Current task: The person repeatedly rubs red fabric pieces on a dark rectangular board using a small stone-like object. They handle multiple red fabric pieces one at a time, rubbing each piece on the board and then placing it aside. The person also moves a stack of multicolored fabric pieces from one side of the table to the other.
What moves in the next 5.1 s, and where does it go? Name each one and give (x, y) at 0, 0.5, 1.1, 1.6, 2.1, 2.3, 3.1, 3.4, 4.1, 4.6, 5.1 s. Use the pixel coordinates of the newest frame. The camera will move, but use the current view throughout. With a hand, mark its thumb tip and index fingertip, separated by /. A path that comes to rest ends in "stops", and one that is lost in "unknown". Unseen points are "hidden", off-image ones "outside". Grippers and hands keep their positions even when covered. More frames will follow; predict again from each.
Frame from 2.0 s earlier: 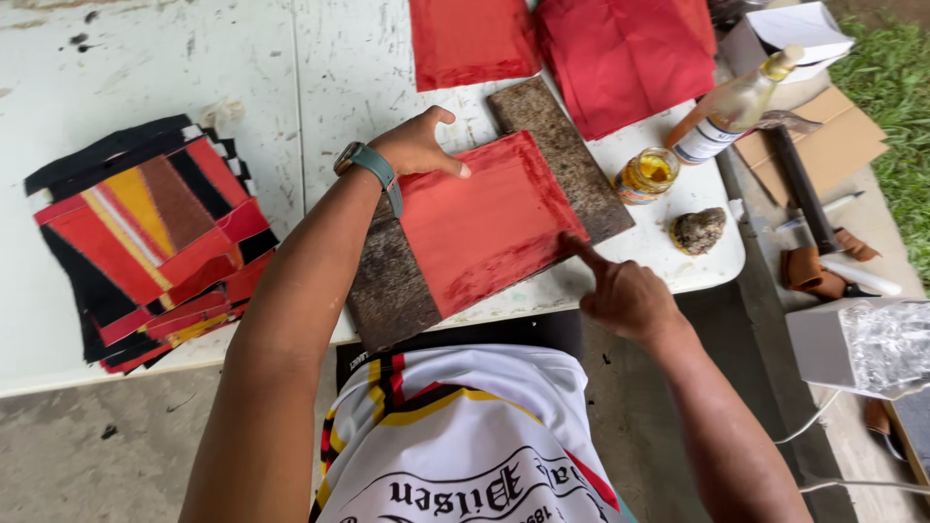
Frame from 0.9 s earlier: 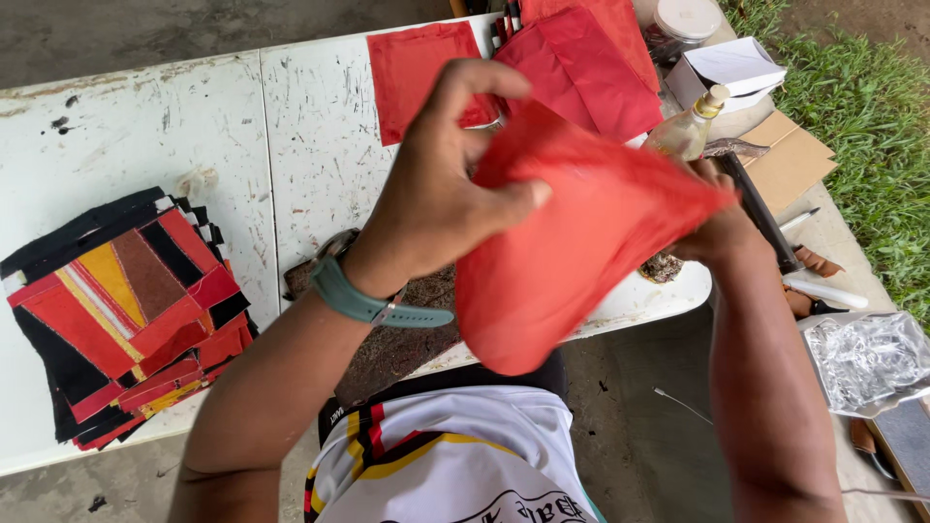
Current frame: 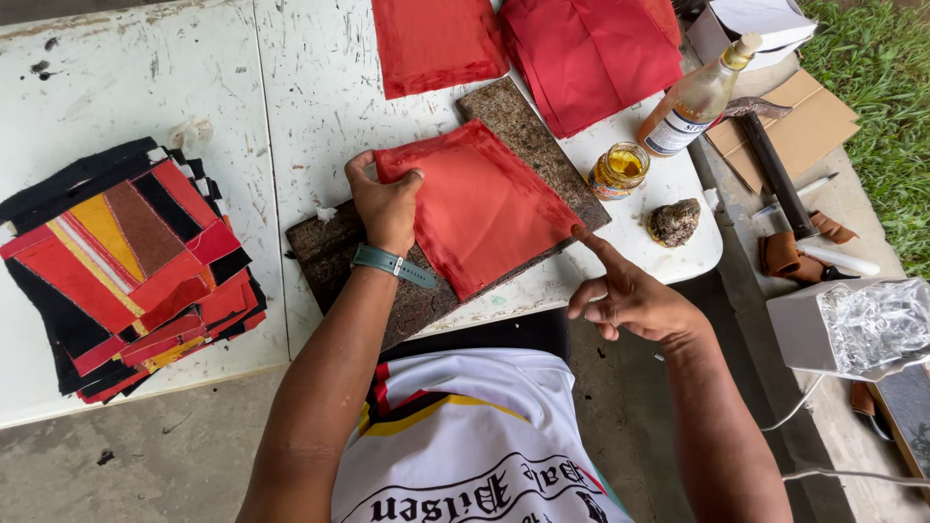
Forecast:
left hand: (418, 169)/(376, 151) (422, 163)/(380, 145) (425, 163)/(389, 139) (429, 160)/(392, 137) (431, 157)/(394, 134) (427, 161)/(388, 135) (422, 165)/(386, 143) (420, 164)/(386, 141) (421, 160)/(386, 137) (441, 152)/(416, 118) (476, 146)/(458, 89)
right hand: (597, 324)/(573, 232) (512, 370)/(485, 287) (549, 297)/(540, 222) (539, 308)/(506, 243) (634, 219)/(635, 185) (633, 189)/(634, 157) (650, 198)/(624, 159) (654, 258)/(645, 189) (529, 323)/(536, 229) (522, 330)/(499, 246) (577, 288)/(570, 224)

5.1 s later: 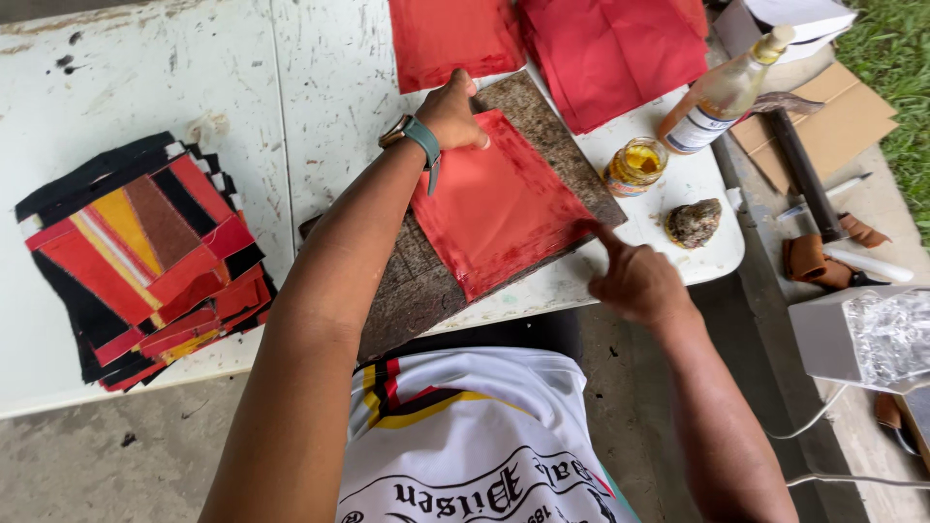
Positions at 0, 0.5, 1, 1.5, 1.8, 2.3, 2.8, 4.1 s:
orange-red fabric square with glue-darkened edges: (494, 205) (495, 211) (495, 205) (455, 212) (339, 221) (339, 158) (350, 120) (344, 73)
left hand: (491, 146)/(473, 88) (499, 147)/(499, 81) (492, 141)/(503, 90) (384, 204)/(394, 94) (297, 146)/(299, 16) (300, 71)/(336, 43) (318, 20)/outside (361, 113)/(335, 50)
right hand: (590, 294)/(585, 229) (596, 272)/(605, 207) (604, 268)/(626, 206) (617, 248)/(652, 186) (581, 232)/(621, 164) (588, 251)/(624, 187) (586, 276)/(622, 216) (611, 273)/(650, 215)

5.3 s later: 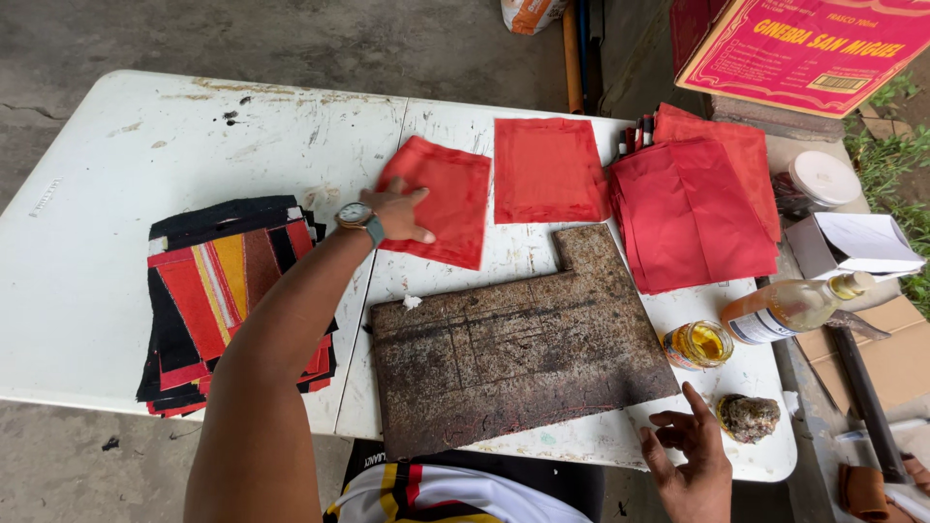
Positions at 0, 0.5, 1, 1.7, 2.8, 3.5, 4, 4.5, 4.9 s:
orange-red fabric square with glue-darkened edges: (436, 202) (459, 194) (442, 188) (443, 175) (449, 163) stops
crimson fabric square with a center crease: (690, 214) (690, 214) (690, 214) (690, 214) (690, 214) (706, 210) (709, 212) (702, 220) (649, 300)
left hand: (432, 244)/(426, 185) (460, 242)/(453, 176) (442, 228)/(432, 160) (445, 215)/(428, 154) (468, 188)/(444, 154) (663, 280)/(660, 258) (663, 260)/(658, 262) (672, 244)/(662, 243) (554, 320)/(546, 321)
right hand: (644, 435)/(688, 390) (643, 433)/(688, 389) (581, 318)/(613, 264) (525, 208)/(539, 167) (555, 223)/(570, 174) (626, 365)/(662, 322) (676, 406)/(720, 369) (711, 398)/(762, 362) (696, 380)/(693, 334)

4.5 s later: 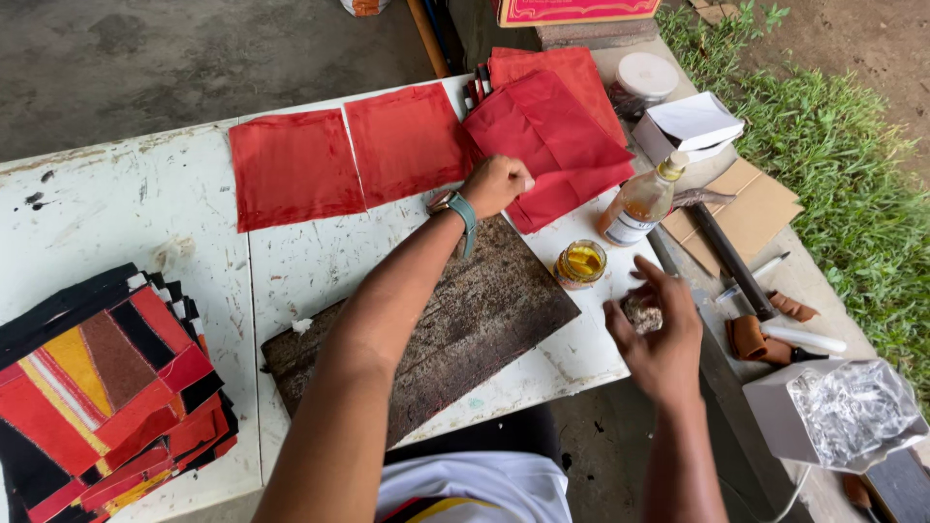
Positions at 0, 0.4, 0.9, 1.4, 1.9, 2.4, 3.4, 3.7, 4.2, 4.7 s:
crimson fabric square with a center crease: (545, 151) (513, 239) (461, 253) (445, 278) (471, 268) (538, 339) (457, 323) (503, 340) (457, 323) (460, 319)
left hand: (540, 180)/(533, 182) (455, 289)/(449, 292) (407, 244)/(401, 241) (392, 290)/(369, 243) (463, 241)/(454, 213) (503, 317)/(525, 285) (436, 333)/(482, 271) (428, 402)/(512, 328) (421, 330)/(453, 279) (421, 320)/(452, 268)
right hand: (605, 308)/(634, 261) (599, 295)/(586, 255) (617, 287)/(585, 250) (635, 297)/(604, 255) (630, 297)/(624, 258) (703, 321)/(740, 270) (588, 371)/(608, 296) (579, 359)/(613, 266) (545, 319)/(577, 266) (563, 317)/(595, 267)

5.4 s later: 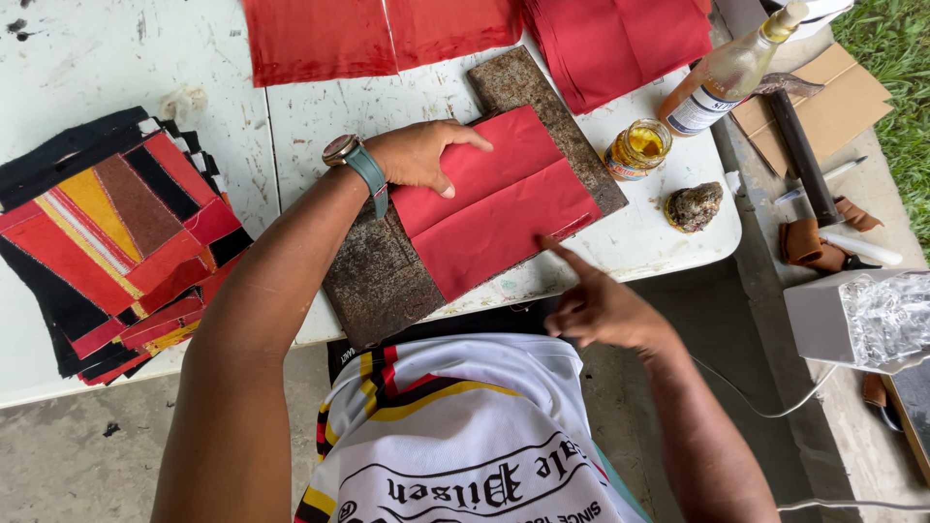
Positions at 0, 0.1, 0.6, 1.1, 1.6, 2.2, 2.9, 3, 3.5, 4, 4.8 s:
crimson fabric square with a center crease: (494, 200) (495, 200) (492, 199) (493, 200) (494, 204) (496, 203) (498, 198) (497, 196) (496, 199) (496, 203) (502, 219)
left hand: (447, 197)/(487, 146) (448, 198)/(488, 148) (452, 200)/(487, 147) (455, 201)/(487, 147) (456, 200)/(483, 148) (474, 177)/(488, 137) (478, 180)/(490, 137) (479, 179)/(490, 137) (482, 178)/(497, 136) (498, 169)/(514, 130) (522, 180)/(552, 180)
right hand: (562, 331)/(548, 239) (535, 343)/(519, 251) (573, 288)/(591, 208) (508, 328)/(484, 252) (658, 198)/(635, 147) (677, 267)/(668, 181) (505, 331)/(476, 245) (497, 346)/(462, 264) (597, 258)/(577, 186) (604, 272)/(590, 205) (665, 205)/(667, 140)

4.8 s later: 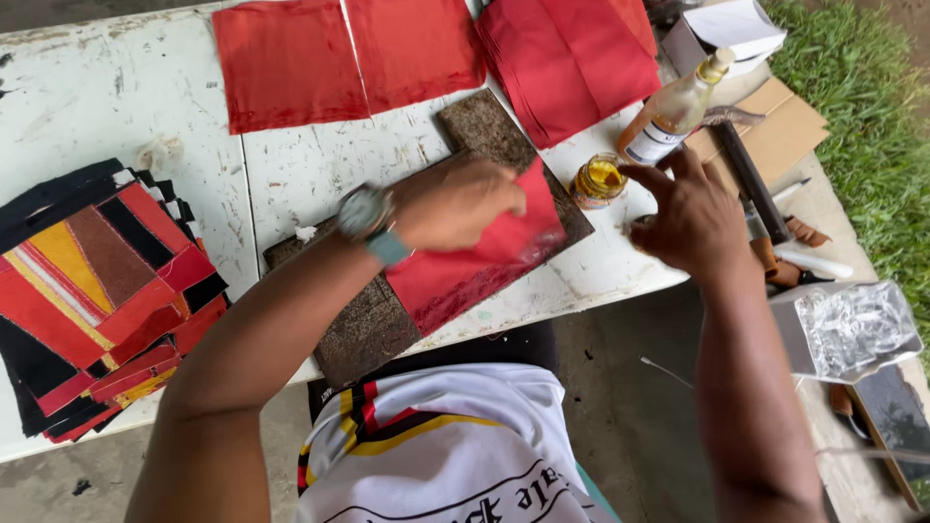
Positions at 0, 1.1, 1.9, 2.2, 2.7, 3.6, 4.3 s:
crimson fabric square with a center crease: (475, 250) (470, 217) (503, 189) (482, 214) (463, 218) stops
left hand: (491, 212)/(520, 211) (438, 227)/(413, 161) (470, 217)/(438, 145) (440, 233)/(414, 170) (427, 234)/(420, 161) (420, 227)/(404, 157) (424, 195)/(396, 135)
right hand: (629, 230)/(624, 169) (677, 265)/(665, 182) (595, 308)/(626, 251) (509, 334)/(525, 266) (487, 349)/(519, 272) (469, 394)/(445, 314) (485, 346)/(478, 251)

